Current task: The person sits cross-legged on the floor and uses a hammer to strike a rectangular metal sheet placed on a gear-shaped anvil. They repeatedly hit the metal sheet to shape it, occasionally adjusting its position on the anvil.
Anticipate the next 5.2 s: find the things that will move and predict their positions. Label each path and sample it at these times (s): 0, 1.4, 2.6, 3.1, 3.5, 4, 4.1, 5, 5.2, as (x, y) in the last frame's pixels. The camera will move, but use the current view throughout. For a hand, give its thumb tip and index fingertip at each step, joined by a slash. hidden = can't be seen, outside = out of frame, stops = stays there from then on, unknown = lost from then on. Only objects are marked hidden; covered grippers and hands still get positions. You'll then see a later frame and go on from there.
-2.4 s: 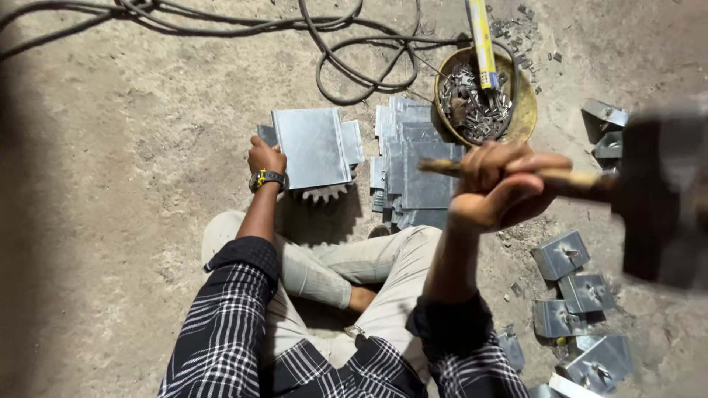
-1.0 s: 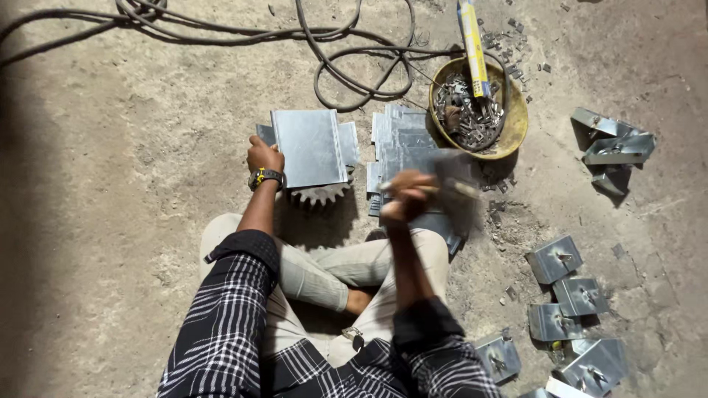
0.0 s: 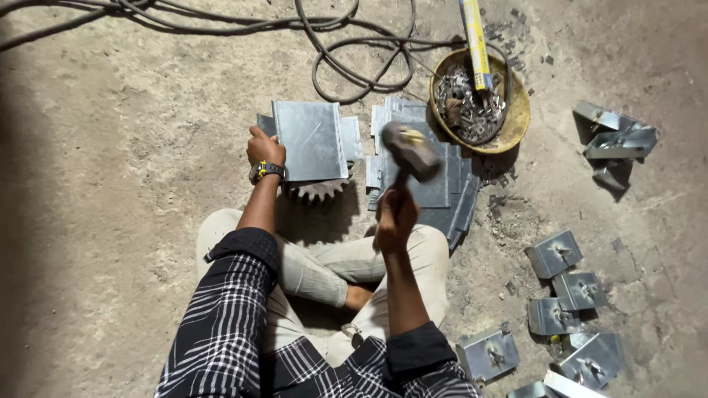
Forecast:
wooden-handled hammer: (404, 171) (366, 168) (393, 152) (377, 149) (369, 150) (365, 143) (369, 143) (368, 145) (352, 157)
rectangular metal sheet with side tabs: (310, 142) (313, 154) (317, 167) (317, 170) (316, 177) (316, 178) (317, 180) (298, 162) (298, 163)
left hand: (276, 142)/(261, 137) (277, 154)/(261, 147) (282, 169)/(266, 163) (280, 173)/(265, 165) (280, 176)/(265, 171) (280, 177)/(265, 173) (280, 177)/(265, 174) (264, 157)/(249, 151) (266, 158)/(249, 151)
right hand: (389, 194)/(385, 201) (363, 186)/(362, 193) (384, 179)/(382, 180) (373, 172)/(371, 178) (369, 172)/(365, 180) (362, 166)/(361, 174) (361, 161)/(360, 170) (365, 161)/(365, 167) (353, 165)/(357, 170)

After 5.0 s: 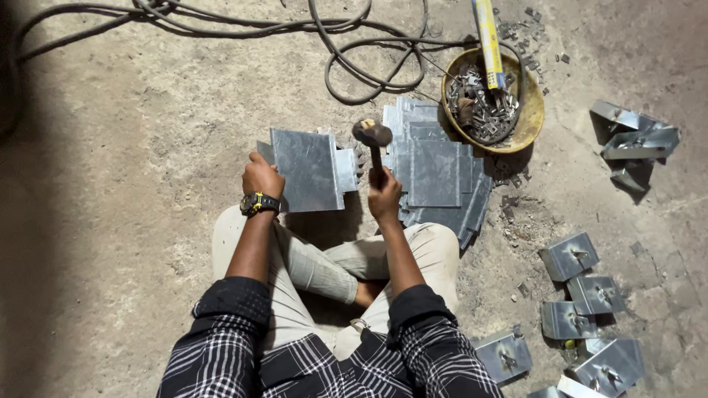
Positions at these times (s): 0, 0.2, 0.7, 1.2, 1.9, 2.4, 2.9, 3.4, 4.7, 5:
wooden-handled hammer: (375, 154) (359, 165) (374, 168) (374, 171) (370, 181) (375, 183) (371, 166) (366, 174) (359, 156) (364, 157)
right hand: (372, 170)/(373, 175) (360, 173)/(364, 178) (371, 182)/(373, 185) (370, 189)/(373, 194) (366, 198)/(371, 202) (370, 194)/(375, 194) (376, 182)/(373, 190) (373, 193)/(368, 200) (371, 169)/(367, 178) (374, 173)/(369, 184)

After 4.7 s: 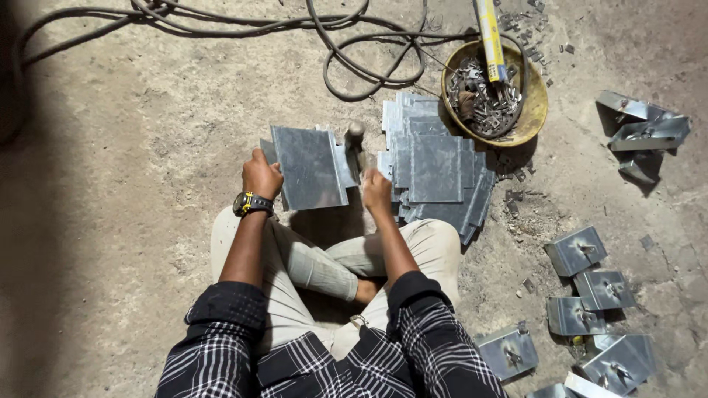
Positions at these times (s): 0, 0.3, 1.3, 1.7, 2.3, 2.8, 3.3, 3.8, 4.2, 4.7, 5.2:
wooden-handled hammer: (360, 153) (365, 154) (365, 164) (368, 173) (380, 170) (396, 166) (430, 170) (408, 170) (414, 161) (371, 165) (374, 163)
rectangular metal sheet with side tabs: (310, 168) (310, 170) (307, 160) (307, 160) (318, 171) (330, 174) (326, 183) (323, 185) (324, 176) (323, 175) (318, 164)
left hand: (277, 165)/(263, 160) (276, 164)/(263, 161) (274, 154)/(260, 150) (274, 153)/(261, 148) (283, 172)/(267, 169) (297, 171)/(287, 168) (275, 181)/(283, 176) (339, 194)/(343, 168) (334, 171)/(323, 148) (334, 168)/(323, 145) (327, 154)/(315, 132)
right hand: (371, 166)/(368, 175) (375, 170)/(370, 181) (378, 180)/(375, 184) (380, 191)/(377, 196) (389, 190)/(383, 199) (404, 189)/(397, 189) (431, 194)/(421, 196) (413, 195)/(405, 201) (413, 187)/(406, 194) (374, 185)/(374, 193) (380, 186)/(380, 195)

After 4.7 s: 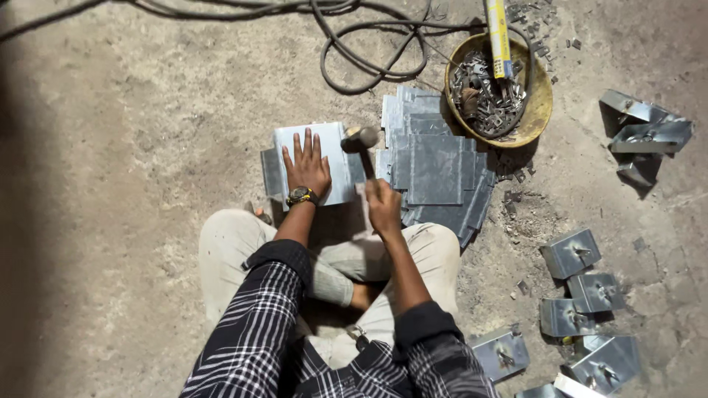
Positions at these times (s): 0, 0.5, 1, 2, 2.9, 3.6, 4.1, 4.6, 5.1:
wooden-handled hammer: (365, 158) (368, 156) (362, 165) (378, 183) (362, 156) (367, 152) (363, 162) (377, 164) (386, 169)
rectangular metal sheet with side tabs: (314, 165) (309, 153) (305, 148) (305, 141) (314, 179) (314, 178) (317, 175) (321, 169) (319, 165)
left hand: (325, 158)/(314, 132) (318, 143)/(306, 119) (317, 137)/(303, 114) (317, 133)/(304, 110) (327, 173)/(318, 149) (325, 171)/(317, 146) (311, 164)/(268, 145) (301, 170)/(268, 173) (297, 164)/(267, 169)
right hand: (368, 180)/(368, 188) (374, 180)/(373, 189) (368, 190)/(369, 198) (373, 216)/(375, 213) (367, 167)/(368, 170) (375, 188)/(374, 198) (375, 192)/(372, 202) (370, 190)/(369, 192) (378, 191)/(375, 195)

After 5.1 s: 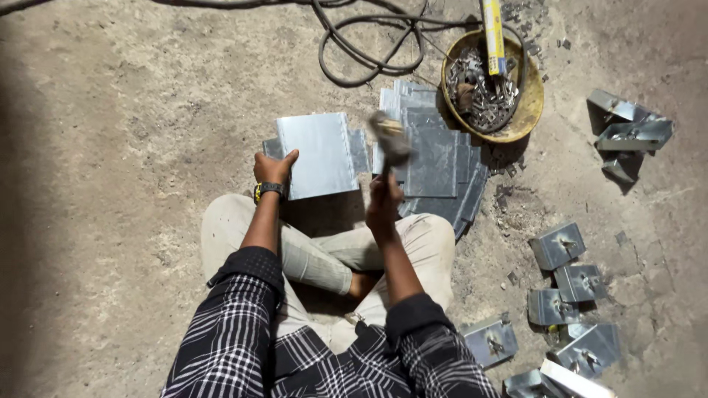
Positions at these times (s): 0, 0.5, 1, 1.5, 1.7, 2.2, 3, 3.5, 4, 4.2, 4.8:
wooden-handled hammer: (387, 158) (389, 159) (380, 159) (373, 157) (371, 151) (419, 154) (367, 169) (371, 163) (375, 179) (366, 181) (373, 135)
rectangular metal sheet with side tabs: (317, 156) (315, 151) (314, 147) (315, 147) (314, 146) (314, 145) (311, 139) (312, 140) (312, 141) (310, 150) (318, 175)
left hand: (296, 154)/(265, 158) (295, 149)/(262, 154) (293, 144)/(262, 148) (295, 144)/(258, 144) (293, 144)/(262, 146) (293, 142)/(262, 145) (291, 138)/(262, 140) (292, 135)/(258, 136) (291, 139)/(260, 140) (292, 147)/(257, 148) (295, 172)/(263, 171)
right hand: (380, 180)/(376, 183) (380, 177)/(377, 183) (375, 180)/(373, 187) (367, 180)/(371, 186) (377, 193)/(376, 196) (405, 192)/(401, 199) (373, 194)/(373, 198) (377, 198)/(375, 204) (374, 213)/(374, 219) (375, 208)/(370, 218) (375, 165)/(372, 164)

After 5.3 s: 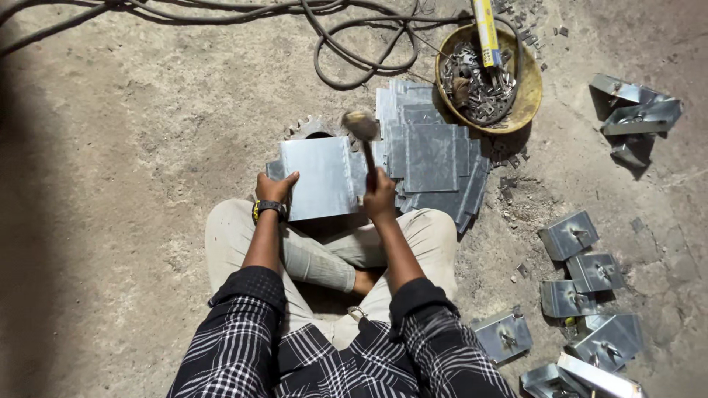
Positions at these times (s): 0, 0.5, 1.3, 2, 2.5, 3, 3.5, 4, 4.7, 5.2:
wooden-handled hammer: (366, 146) (363, 153) (371, 152) (351, 155) (356, 162) (367, 170) (401, 161) (392, 155) (491, 163) (367, 155)
rectangular metal sheet with side tabs: (320, 178) (320, 177) (321, 180) (316, 170) (317, 170) (310, 165) (312, 170) (313, 176) (322, 168) (319, 165)
left hand: (297, 176)/(270, 178) (296, 173)/(271, 175) (297, 177)/(273, 178) (294, 168)/(270, 172) (295, 168)/(267, 172) (292, 170)/(272, 185) (329, 172)/(303, 140) (291, 168)/(261, 173) (293, 172)/(268, 175) (288, 167)/(271, 168)
right hand: (369, 170)/(369, 172) (371, 183)/(368, 180) (376, 187)/(372, 185) (364, 178)/(364, 188) (369, 185)/(370, 193) (380, 192)/(380, 198) (406, 192)/(401, 198) (394, 186)/(396, 192) (455, 205)/(437, 197) (372, 183)/(374, 188)

